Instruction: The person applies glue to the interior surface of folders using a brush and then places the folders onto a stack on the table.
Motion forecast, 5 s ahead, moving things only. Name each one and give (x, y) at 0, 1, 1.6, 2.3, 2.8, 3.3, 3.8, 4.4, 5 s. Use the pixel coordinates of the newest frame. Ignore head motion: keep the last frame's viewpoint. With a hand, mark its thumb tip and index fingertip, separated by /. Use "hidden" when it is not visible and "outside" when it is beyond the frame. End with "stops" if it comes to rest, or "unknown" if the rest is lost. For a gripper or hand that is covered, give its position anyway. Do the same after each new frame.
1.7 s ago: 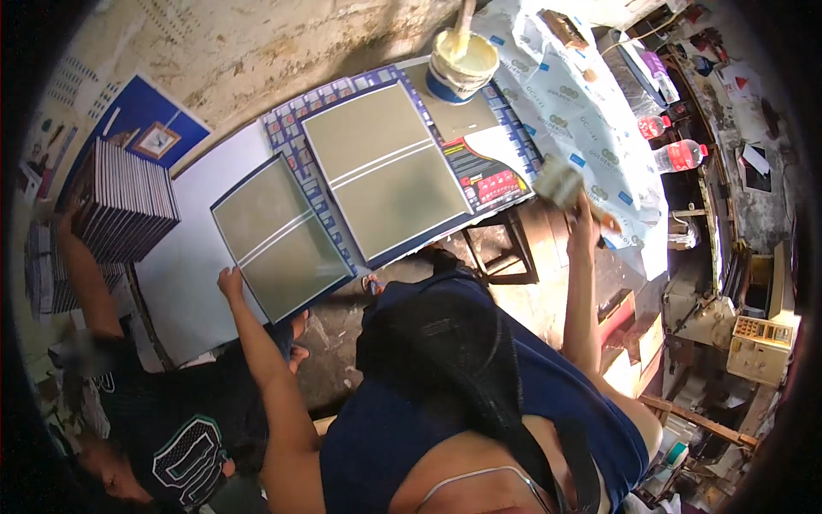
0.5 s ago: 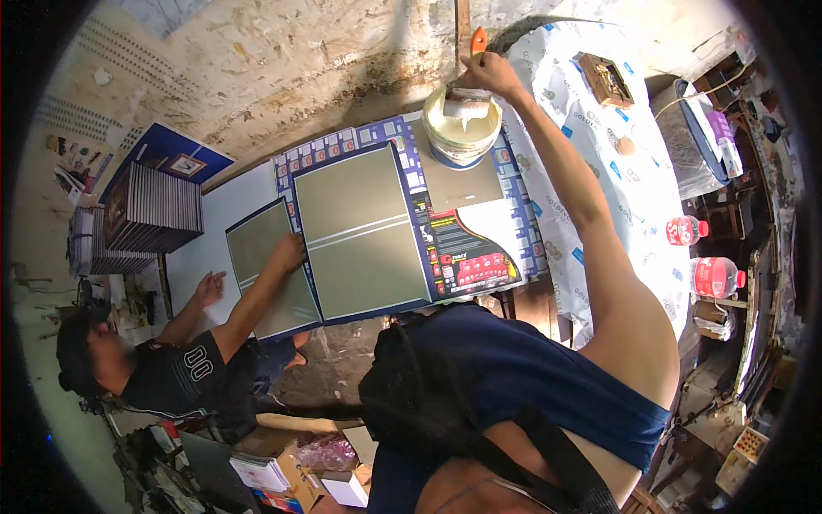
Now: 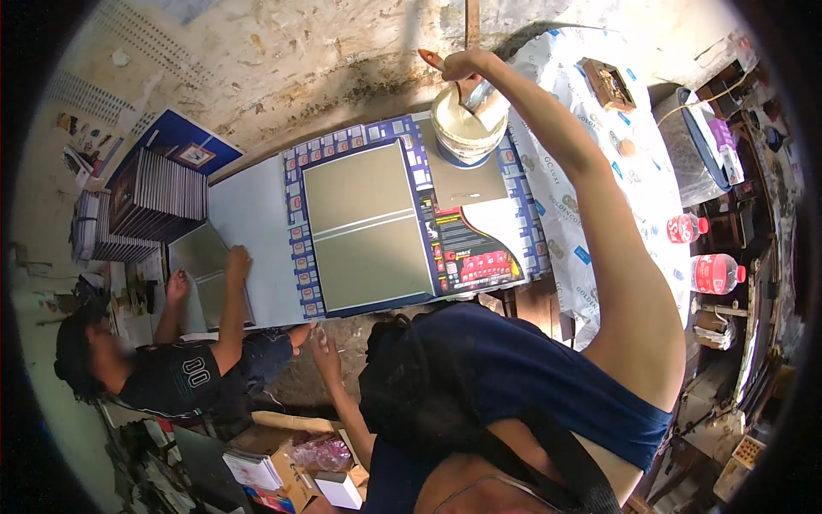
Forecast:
glue brush with orange-tipped handle: (465, 81) (383, 186) (403, 258) (502, 250) (397, 183) (397, 148) (382, 111) (336, 166) (284, 161)
left hand: (329, 332)/(322, 327) (363, 312)/(343, 268) (367, 312)/(343, 268) (371, 310)/(349, 275) (362, 317)/(356, 298) (377, 322)/(356, 297) stops
right hand: (453, 73)/(464, 79) (381, 176)/(395, 171) (394, 255)/(407, 252) (490, 239)/(501, 236) (394, 186)/(389, 178) (394, 155)/(388, 149) (380, 118)/(385, 108) (334, 163)/(330, 157) (285, 168)/(296, 155)

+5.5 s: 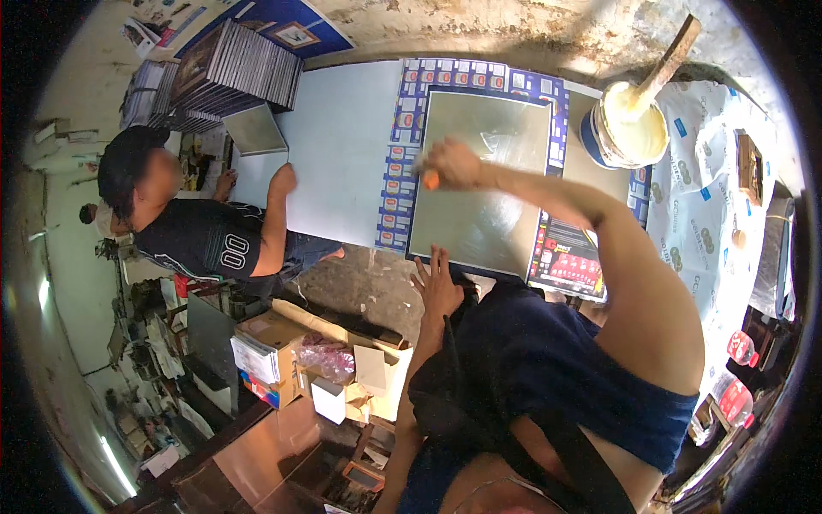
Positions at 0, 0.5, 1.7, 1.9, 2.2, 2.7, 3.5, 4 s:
glue brush with orange-tipped handle: (428, 172) (461, 155) (575, 217) (558, 219) (578, 243) (512, 245) (540, 167) (509, 106)
left hand: (456, 282)/(443, 246) (457, 282)/(443, 244) (447, 285)/(441, 245) (443, 283)/(441, 243) (432, 276)/(438, 244) (434, 277)/(432, 241) (436, 272)/(435, 243) (444, 282)/(434, 249)
right hand: (436, 169)/(431, 163) (473, 158)/(463, 153) (563, 212)/(569, 212) (552, 214)/(561, 212) (567, 231)/(577, 234) (509, 239)/(519, 242) (533, 162)/(543, 152) (513, 102)/(508, 92)

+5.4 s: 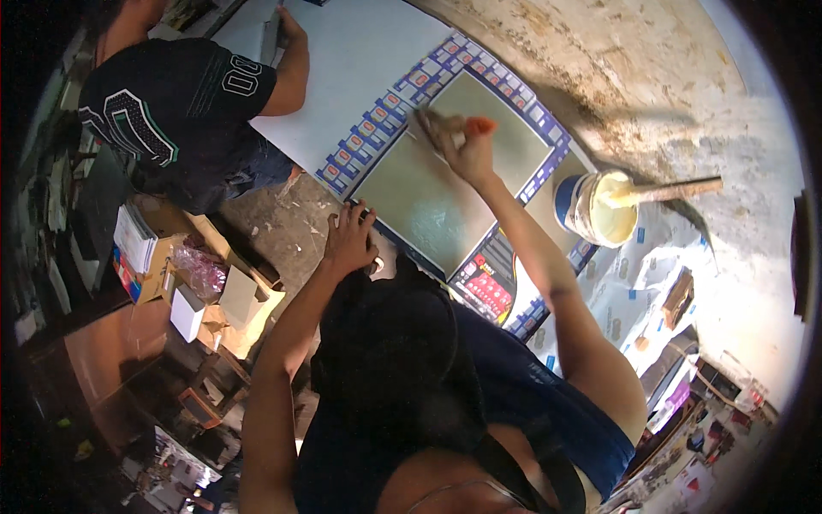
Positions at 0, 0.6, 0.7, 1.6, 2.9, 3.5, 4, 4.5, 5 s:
glue brush with orange-tipped handle: (441, 128) (547, 241) (534, 220) (476, 287) (359, 214) (336, 217) (338, 214) (408, 247) (471, 306)
left hand: (372, 241)/(372, 207) (381, 235)/(370, 205) (380, 235)/(369, 204) (370, 218)/(380, 208) (515, 128)/(516, 103) (509, 130)/(500, 105) (512, 133)/(498, 107) (354, 216)/(366, 194) (385, 194)/(390, 180)
right hand: (442, 123)/(444, 128) (544, 226)/(548, 233) (534, 208)/(537, 209) (483, 280)/(481, 290) (362, 224)/(365, 203) (344, 228)/(344, 205) (337, 221)/(337, 199) (411, 228)/(414, 240) (476, 289)/(476, 296)

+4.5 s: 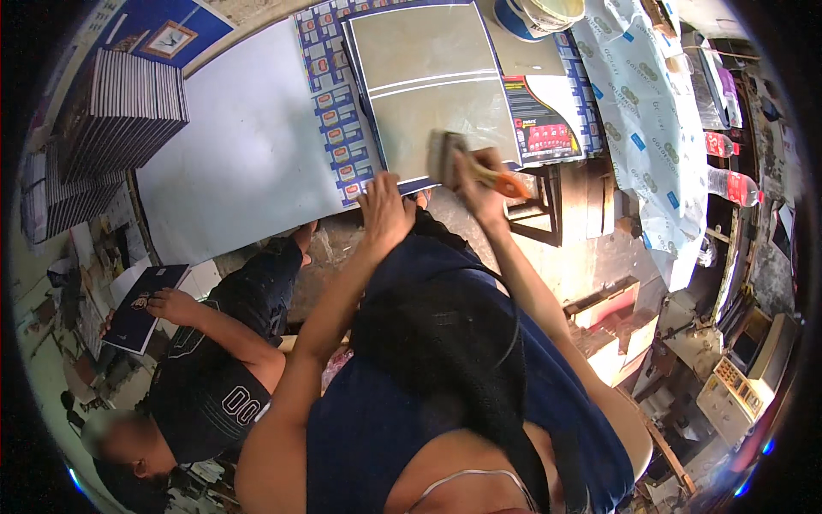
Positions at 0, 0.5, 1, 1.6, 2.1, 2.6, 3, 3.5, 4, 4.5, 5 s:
glue brush with orange-tipped handle: (471, 168) (556, 156) (428, 171) (445, 167) (490, 139) (412, 174) (414, 195) (394, 161) (546, 177) (559, 146) (595, 149)
left hand: (406, 198)/(395, 175) (407, 157)/(396, 147) (428, 44)/(411, 46) (426, 44)/(413, 44) (425, 46)/(415, 47) (430, 40)/(418, 41) (430, 43)/(418, 38) (431, 37)/(418, 34) (413, 169)/(403, 149) (420, 205)/(408, 176) (406, 195)/(402, 181)
right hand: (457, 154)/(469, 159) (544, 141)/(550, 146) (433, 179)/(417, 163) (453, 163)/(443, 157) (485, 125)/(490, 128) (417, 181)/(404, 166) (422, 206)/(407, 189) (401, 165)/(387, 152) (541, 168)/(546, 166) (559, 131)/(565, 140) (598, 139)/(598, 140)

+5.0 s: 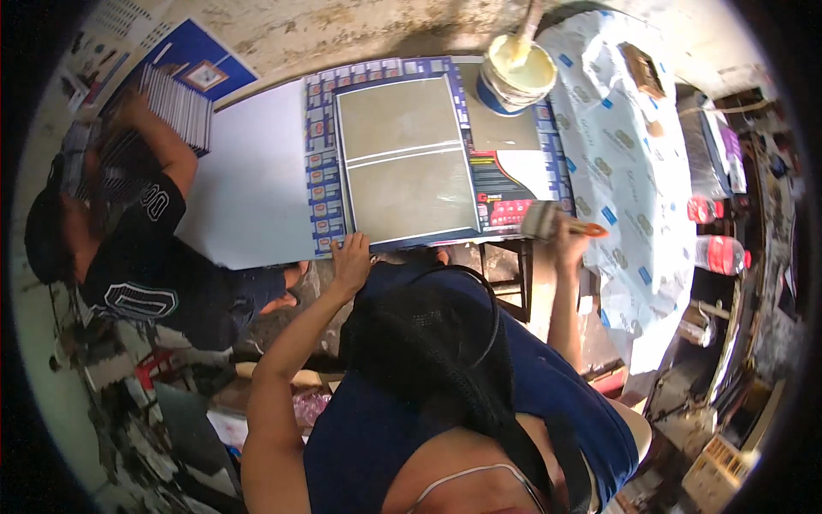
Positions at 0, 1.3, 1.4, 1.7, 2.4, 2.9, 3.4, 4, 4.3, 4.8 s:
glue brush with orange-tipped handle: (560, 224) (355, 93) (354, 99) (334, 126) (479, 176) (443, 94) (579, 261) (600, 107) (527, 47) (533, 44)
navy folder with grey board interior: (405, 154) (373, 172) (374, 169) (372, 173) (384, 172) (388, 171) (309, 186) (272, 205) (191, 201) (191, 201)
left hand: (368, 253)/(367, 240) (404, 258)/(387, 226) (403, 257)/(387, 224) (401, 256)/(385, 224) (387, 246)/(373, 217) (340, 161)/(328, 161) (266, 196)/(265, 200) (244, 207)/(232, 205) (288, 269)/(278, 267) (315, 308)/(311, 307)
right hand: (563, 213)/(564, 215) (352, 95)/(349, 85) (349, 96)/(345, 88) (332, 123)/(330, 113) (488, 195)/(488, 183) (441, 81)/(453, 82) (582, 247)/(588, 249) (615, 107)/(615, 109) (530, 37)/(539, 41) (532, 26)/(542, 37)

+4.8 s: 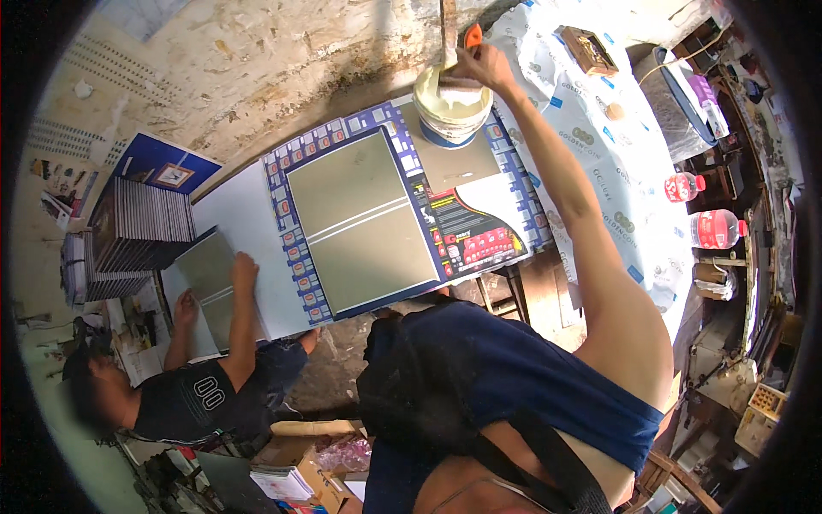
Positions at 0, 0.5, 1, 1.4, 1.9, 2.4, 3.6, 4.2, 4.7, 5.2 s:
glue brush with orange-tipped handle: (464, 67) (458, 68) (340, 144) (358, 183) (369, 256) (402, 263) (375, 152) (361, 110) (328, 163) (285, 147)
left hand: (323, 368)/(320, 368) (321, 341)/(316, 338) (362, 302)/(337, 264) (365, 307)/(337, 265) (366, 307)/(335, 267) (364, 306)/(334, 267) (370, 311)/(358, 292) (378, 324)/(358, 296) (378, 323)/(360, 294) (378, 317)/(361, 291)
right hand: (456, 49)/(472, 56) (430, 49)/(439, 52) (339, 138)/(325, 123) (361, 187)/(358, 182) (371, 261)/(369, 254) (396, 261)/(410, 256) (377, 153)/(380, 142) (354, 122)/(362, 115) (318, 158)/(321, 149) (290, 154)/(294, 144)

